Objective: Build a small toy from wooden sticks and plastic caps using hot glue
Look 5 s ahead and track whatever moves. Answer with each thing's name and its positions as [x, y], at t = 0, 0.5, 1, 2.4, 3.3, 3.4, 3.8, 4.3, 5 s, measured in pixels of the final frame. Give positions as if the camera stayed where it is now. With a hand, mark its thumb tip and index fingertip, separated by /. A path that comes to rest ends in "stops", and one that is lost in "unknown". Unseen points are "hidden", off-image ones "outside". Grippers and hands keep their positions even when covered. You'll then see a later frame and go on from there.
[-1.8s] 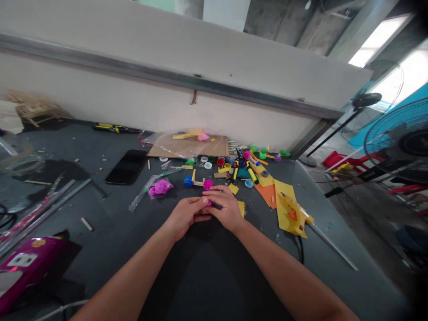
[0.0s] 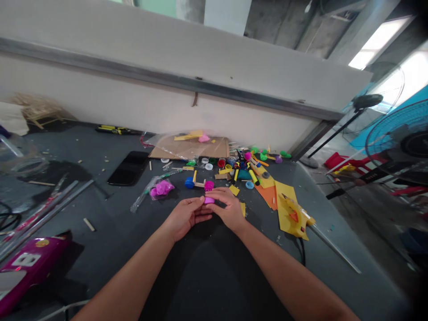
right hand: [207, 205]/[205, 195] [205, 209]/[206, 199] [205, 207]/[205, 197] [204, 210]/[204, 200] [204, 208]/[203, 199] [203, 212]/[203, 199] [203, 214]/[205, 197] [205, 209]/[204, 200] [203, 207]/[199, 196]

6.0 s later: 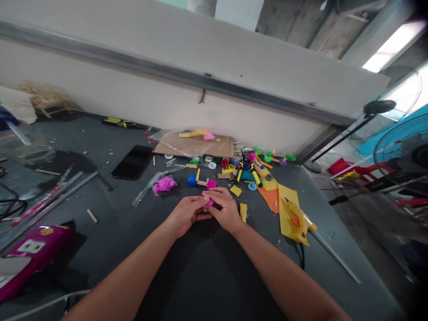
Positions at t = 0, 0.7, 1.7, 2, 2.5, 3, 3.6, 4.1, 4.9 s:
right hand: [206, 204]/[202, 194] [207, 207]/[204, 194] [207, 205]/[204, 195] [206, 209]/[202, 197] [207, 211]/[207, 198] stops

